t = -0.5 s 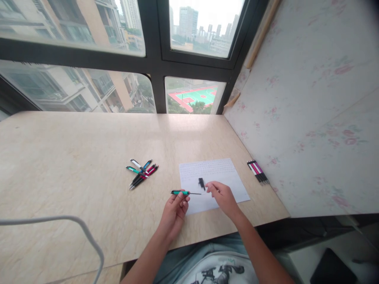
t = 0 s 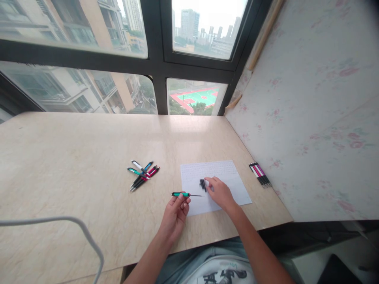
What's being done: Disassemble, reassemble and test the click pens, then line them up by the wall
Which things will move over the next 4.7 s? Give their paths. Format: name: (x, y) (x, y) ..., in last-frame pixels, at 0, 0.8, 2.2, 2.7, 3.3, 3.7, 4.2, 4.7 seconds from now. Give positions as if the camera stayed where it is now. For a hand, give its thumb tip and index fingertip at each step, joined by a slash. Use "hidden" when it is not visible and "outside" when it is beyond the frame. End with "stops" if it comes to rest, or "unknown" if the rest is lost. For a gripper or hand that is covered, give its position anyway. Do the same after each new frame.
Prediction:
black pen front barrel: (204, 186) (204, 186) (204, 186) (204, 186) (206, 192) (211, 193) (205, 197) (209, 194)
right hand: (209, 187)/(204, 180) (209, 186)/(207, 187) (205, 198)/(202, 198) (212, 193)/(208, 185) (209, 196)/(209, 197) (218, 194)/(215, 194) (212, 197)/(210, 196) (216, 194)/(214, 194)

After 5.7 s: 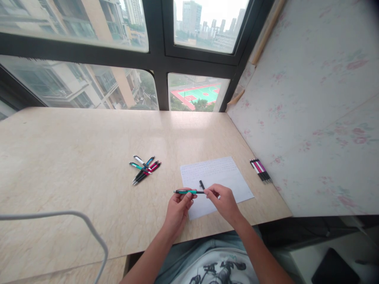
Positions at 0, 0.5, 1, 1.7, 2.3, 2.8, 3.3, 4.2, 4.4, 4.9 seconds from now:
green click pen: (188, 192) (190, 192) (189, 192) (189, 192) (191, 194) (188, 190) (187, 190) (188, 191) (188, 191) (181, 187)
black pen front barrel: (201, 192) (203, 194) (200, 192) (201, 193) (203, 196) (201, 193) (200, 192) (200, 193) (200, 192) (194, 187)
black pen grip sleeve: (201, 184) (201, 184) (201, 184) (201, 184) (201, 184) (201, 184) (201, 184) (201, 184) (202, 182) (210, 187)
left hand: (191, 194)/(190, 190) (192, 194)/(191, 191) (191, 193)/(190, 190) (192, 194)/(191, 191) (194, 196)/(194, 193) (189, 192)/(189, 189) (188, 191)/(187, 187) (189, 192)/(189, 189) (189, 192)/(188, 189) (183, 188)/(182, 186)
right hand: (206, 190)/(206, 198) (208, 190)/(207, 200) (205, 193)/(206, 197) (204, 194)/(205, 196) (205, 192)/(207, 203) (211, 190)/(210, 188) (205, 198)/(207, 183) (202, 188)/(197, 176) (204, 186)/(198, 178) (214, 189)/(210, 187)

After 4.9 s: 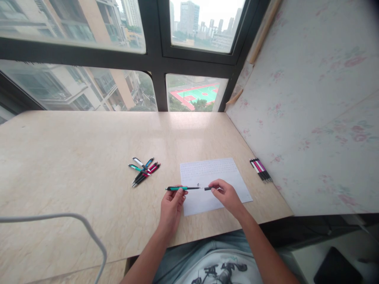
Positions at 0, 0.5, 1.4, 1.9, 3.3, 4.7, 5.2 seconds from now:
green click pen: (180, 189) (188, 191) (181, 188) (182, 188) (187, 190) (198, 187) (216, 182)
black pen grip sleeve: (208, 189) (198, 192) (191, 187) (192, 188) (197, 190) hidden (211, 191)
small silver pen tip cone: (198, 185) (198, 185) (204, 188) (202, 188) (204, 191) hidden (207, 197)
left hand: (182, 190)/(181, 187) (189, 193)/(188, 190) (181, 189)/(180, 187) (183, 190)/(182, 187) (186, 192)/(185, 188) (191, 196)/(191, 195) (189, 198)/(192, 197)
right hand: (214, 189)/(210, 188) (203, 195)/(200, 193) (206, 188)/(205, 187) (205, 189)/(203, 188) (203, 193)/(203, 190) (199, 198)/(197, 195) (214, 186)/(224, 169)

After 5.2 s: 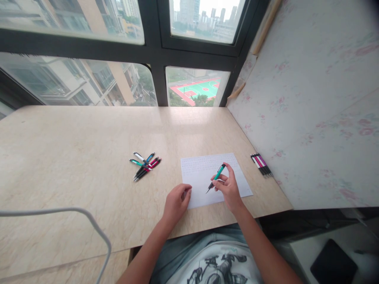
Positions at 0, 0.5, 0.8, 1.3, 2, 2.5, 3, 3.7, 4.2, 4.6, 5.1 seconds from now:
green click pen: (217, 177) (221, 174) (222, 173) (225, 172) (229, 175) (209, 175) stops
black pen grip sleeve: (211, 185) (215, 182) (215, 181) (218, 179) (222, 184) hidden hidden hidden hidden hidden hidden
small silver pen tip cone: (208, 191) (211, 187) (212, 185) (214, 183) (219, 189) hidden hidden hidden hidden hidden hidden
right hand: (215, 181)/(225, 164) (219, 177)/(231, 163) (219, 176)/(231, 163) (222, 175)/(236, 162) (221, 173)/(224, 166) (197, 169)/(196, 176) (197, 168)/(200, 178) stops

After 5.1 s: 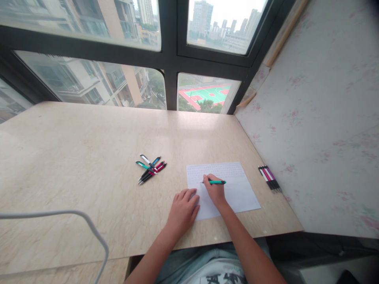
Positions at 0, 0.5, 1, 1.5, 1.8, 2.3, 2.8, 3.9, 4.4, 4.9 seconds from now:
green click pen: (214, 182) (215, 182) (215, 182) (214, 182) (214, 182) (215, 182) (222, 180) (188, 192) (191, 193) (191, 195)
small silver pen tip cone: hidden hidden hidden hidden hidden hidden (207, 175) (206, 197) hidden hidden
left hand: (197, 206)/(200, 201) (197, 206)/(201, 200) (197, 206)/(201, 200) (197, 206)/(201, 200) (197, 206)/(201, 200) (197, 206)/(201, 200) (197, 206)/(200, 201) (191, 195)/(191, 192) (194, 196)/(194, 192) (197, 199)/(196, 194)
right hand: (205, 176)/(207, 185) (206, 176)/(207, 185) (206, 176)/(208, 186) (205, 176)/(208, 186) (206, 176)/(209, 186) (207, 175)/(210, 186) (212, 172)/(210, 178) (209, 197)/(206, 205) (211, 193)/(209, 203) (210, 194)/(209, 207)

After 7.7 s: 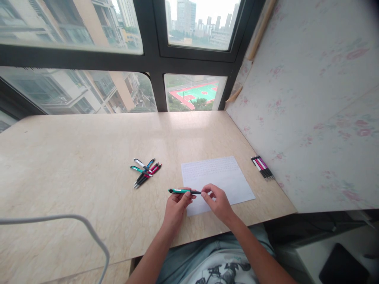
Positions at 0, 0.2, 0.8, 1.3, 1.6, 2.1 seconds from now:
right hand: (203, 192)/(202, 194) (204, 190)/(204, 198) (204, 191)/(204, 200) (208, 185)/(202, 198) (203, 189)/(202, 200) (202, 191)/(201, 199)

